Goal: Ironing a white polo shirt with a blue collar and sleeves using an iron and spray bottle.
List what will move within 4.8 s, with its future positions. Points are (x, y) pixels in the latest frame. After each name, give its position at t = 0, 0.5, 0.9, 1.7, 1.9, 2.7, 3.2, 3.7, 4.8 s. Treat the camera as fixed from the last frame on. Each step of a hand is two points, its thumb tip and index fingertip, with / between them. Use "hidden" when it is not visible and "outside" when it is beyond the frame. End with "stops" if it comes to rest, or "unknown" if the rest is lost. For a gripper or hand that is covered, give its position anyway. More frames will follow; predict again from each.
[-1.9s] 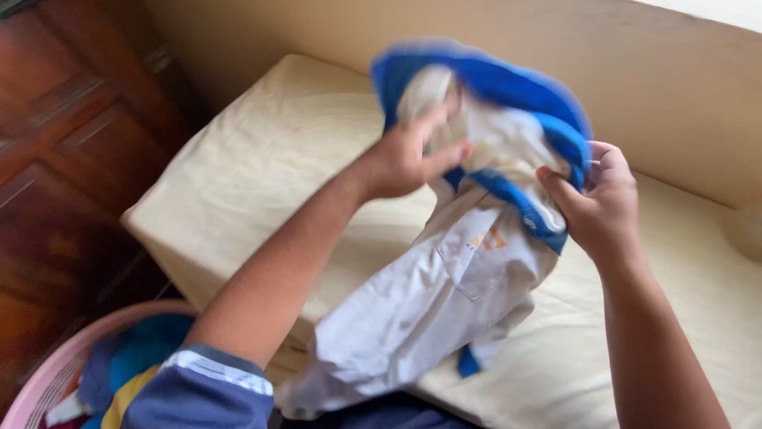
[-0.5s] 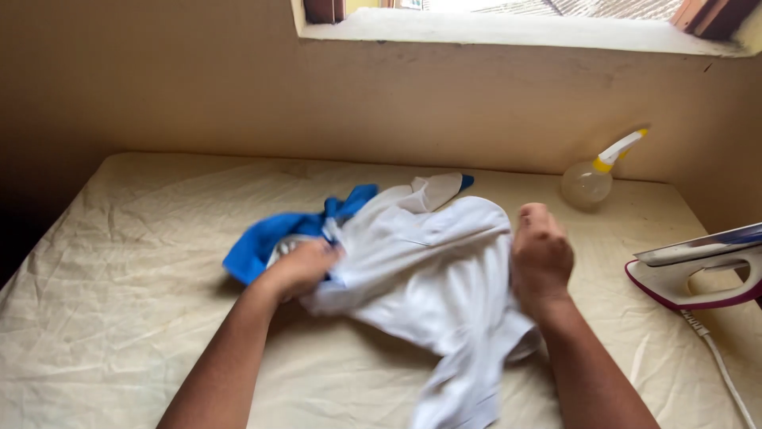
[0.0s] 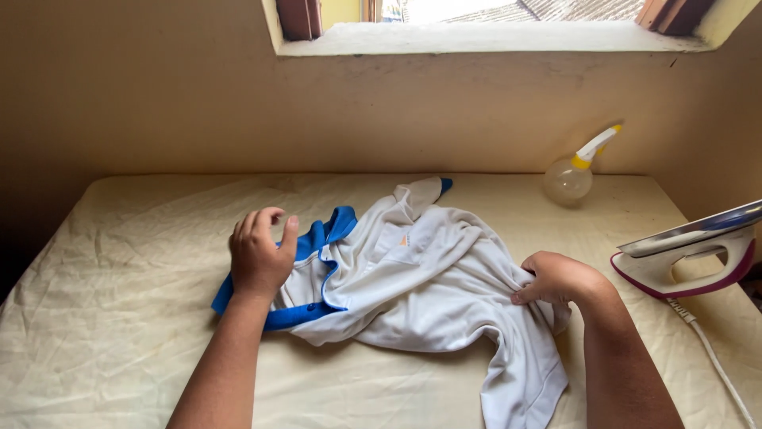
white polo shirt with blue collar: (411, 276) (426, 270) (430, 263) (421, 249) (424, 251) (441, 251) (447, 252) stops
left hand: (295, 219)/(282, 216) (328, 266)/(316, 251) (324, 248)/(320, 249) (354, 266)/(366, 254) (351, 259)/(343, 257) (366, 279)/(367, 268) (370, 273)/(367, 271) (363, 267)/(372, 263) (373, 282)/(368, 272)
right hand: (521, 303)/(529, 291) (517, 247)/(536, 227) (525, 258)/(549, 241) (510, 272)/(499, 255) (533, 266)/(523, 255) (380, 276)/(377, 271) (380, 283)/(379, 270) (380, 279)/(378, 276) (379, 277)/(387, 266)

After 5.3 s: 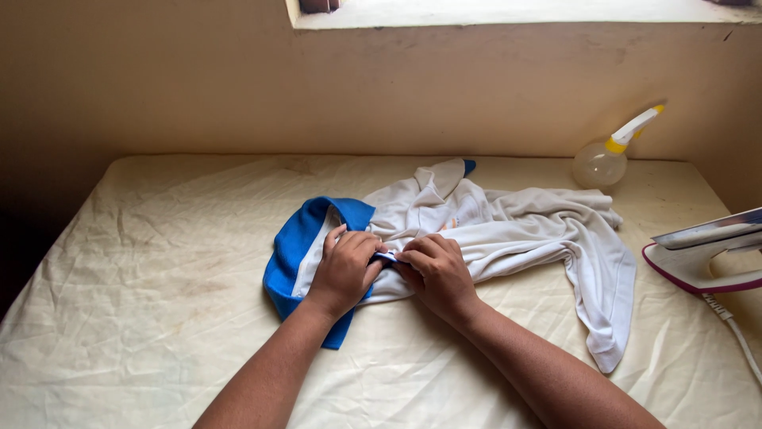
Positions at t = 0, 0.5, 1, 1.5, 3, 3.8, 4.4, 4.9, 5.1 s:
left hand: (383, 261)/(383, 253) (384, 260)/(380, 260) (392, 264)/(381, 266) (362, 272)/(361, 261) (325, 264)/(333, 255) (327, 264)/(333, 258) (332, 272)/(331, 257) (336, 270)/(336, 264) (341, 270)/(334, 265)
right hand: (400, 267)/(399, 260) (401, 270)/(400, 265) (399, 272)/(401, 267) (398, 267)/(393, 260) (346, 267)/(342, 262) (341, 269)/(345, 266) (346, 268)/(347, 259) (352, 270)/(353, 264) (350, 270)/(354, 266)

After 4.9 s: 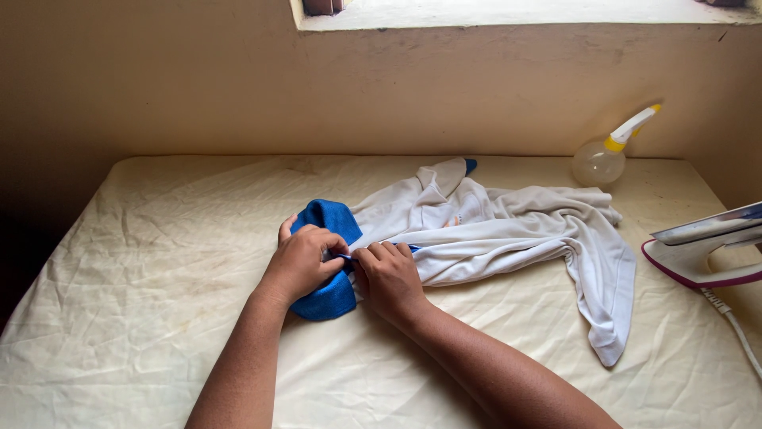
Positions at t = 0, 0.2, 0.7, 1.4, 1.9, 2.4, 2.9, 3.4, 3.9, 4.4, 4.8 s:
white polo shirt with blue collar: (470, 237) (468, 237) (468, 234) (440, 233) (386, 229) (389, 226) (400, 223) (411, 226) (405, 258) (416, 222) (416, 229)
white and magenta iron: (710, 248) (710, 248) (710, 248) (710, 248) (710, 248) (716, 218) (706, 207) stops
left hand: (340, 264)/(340, 258) (345, 264)/(338, 259) (343, 258)/(337, 264) (330, 246)/(313, 238) (235, 221)/(210, 216) (241, 230)/(217, 224) (260, 226)/(221, 207) (314, 218)/(305, 206) (306, 249)/(289, 251) (301, 172)/(275, 141) (220, 251)/(179, 275)
right hand: (356, 264)/(356, 258) (354, 264)/(358, 260) (356, 260)/(360, 260) (532, 237)/(544, 217) (603, 260)/(617, 264) (732, 222)/(725, 245) (748, 205)/outside (537, 223)/(550, 219) (560, 237)/(562, 237) (529, 174)/(551, 146) (560, 266)/(608, 272)

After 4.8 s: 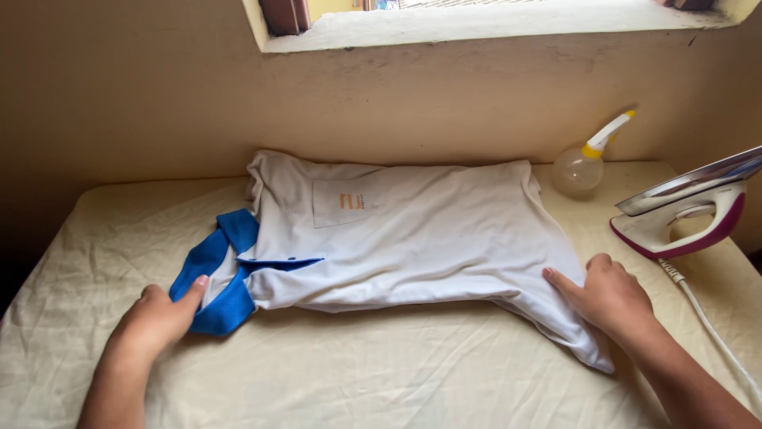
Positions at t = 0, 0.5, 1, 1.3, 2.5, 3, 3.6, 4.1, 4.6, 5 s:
white polo shirt with blue collar: (402, 242) (402, 260) (410, 322) (411, 316) (426, 310) (396, 319) (403, 311) (414, 320) (405, 315) (402, 318)
left hand: (201, 279)/(159, 306) (203, 329)/(188, 332) (184, 295)/(193, 295) (261, 275)/(242, 269) (258, 226)/(268, 231) (210, 226)/(212, 258) (231, 248)/(217, 250) (227, 222)/(218, 248) (226, 298)/(199, 322) (193, 313)/(165, 312)
right hand: (547, 274)/(594, 277) (601, 294)/(610, 297) (562, 265)/(576, 256) (492, 214)/(493, 188) (289, 214)/(306, 215) (310, 201)/(320, 205) (315, 204)/(321, 175) (462, 217)/(472, 192) (545, 272)/(584, 276) (586, 301)/(603, 304)

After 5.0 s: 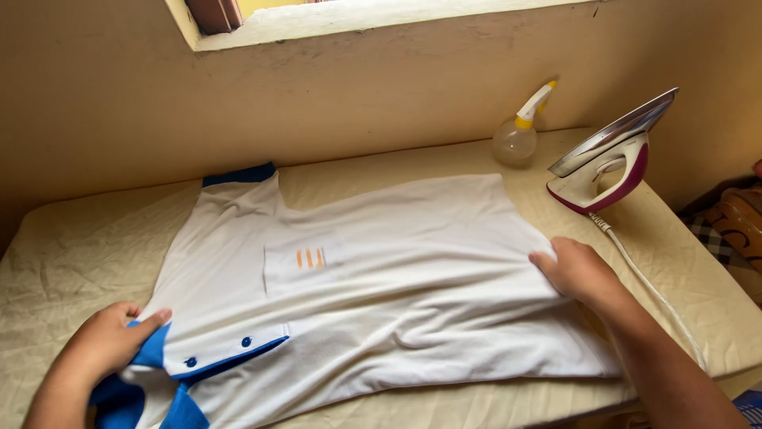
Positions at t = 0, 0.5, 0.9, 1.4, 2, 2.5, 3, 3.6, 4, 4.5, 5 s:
white polo shirt with blue collar: (375, 298) (378, 321) (378, 326) (374, 324) (375, 316) (372, 314) (370, 314) (343, 316) (349, 313) (351, 303) (366, 313)
left hand: (166, 314)/(137, 318) (180, 281)/(151, 310) (201, 267)/(171, 272) (184, 255)/(153, 252) (285, 228)/(280, 224) (239, 234)/(224, 231) (177, 245)/(165, 263) (240, 260)/(188, 252) (245, 261)/(194, 254) (242, 258)/(189, 245) (142, 313)/(134, 323)
right hand: (535, 257)/(551, 259) (512, 226)/(517, 206) (473, 202)/(475, 193) (484, 200)/(488, 196) (497, 186)/(499, 182) (462, 222)/(464, 208) (352, 204)/(354, 200) (225, 208)/(237, 192) (244, 184)/(243, 167) (286, 203)/(280, 180) (473, 261)/(486, 228)

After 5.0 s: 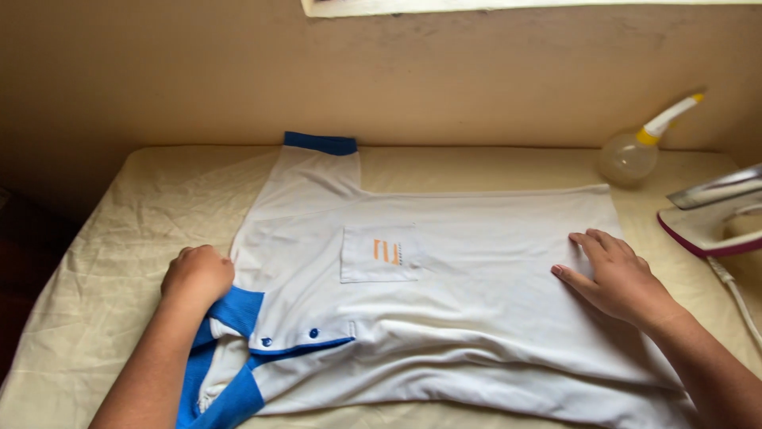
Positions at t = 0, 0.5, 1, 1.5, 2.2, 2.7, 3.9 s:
white polo shirt with blue collar: (435, 304) (431, 300) (439, 300) (451, 292) stops
white and magenta iron: (718, 217) (718, 217) (718, 217) (718, 217) (617, 233) (573, 246) (760, 170)
left hand: (221, 262)/(212, 269) (220, 236)/(202, 248) (235, 245)/(206, 256) (429, 274)/(418, 240) (451, 292)/(458, 285) (371, 236)/(364, 218) (367, 236)/(361, 210)
right hand: (559, 272)/(577, 239) (599, 282)/(653, 272) (638, 282)/(652, 296) (724, 229)/outside (608, 219)/(638, 210) (536, 224)/(574, 223) outside

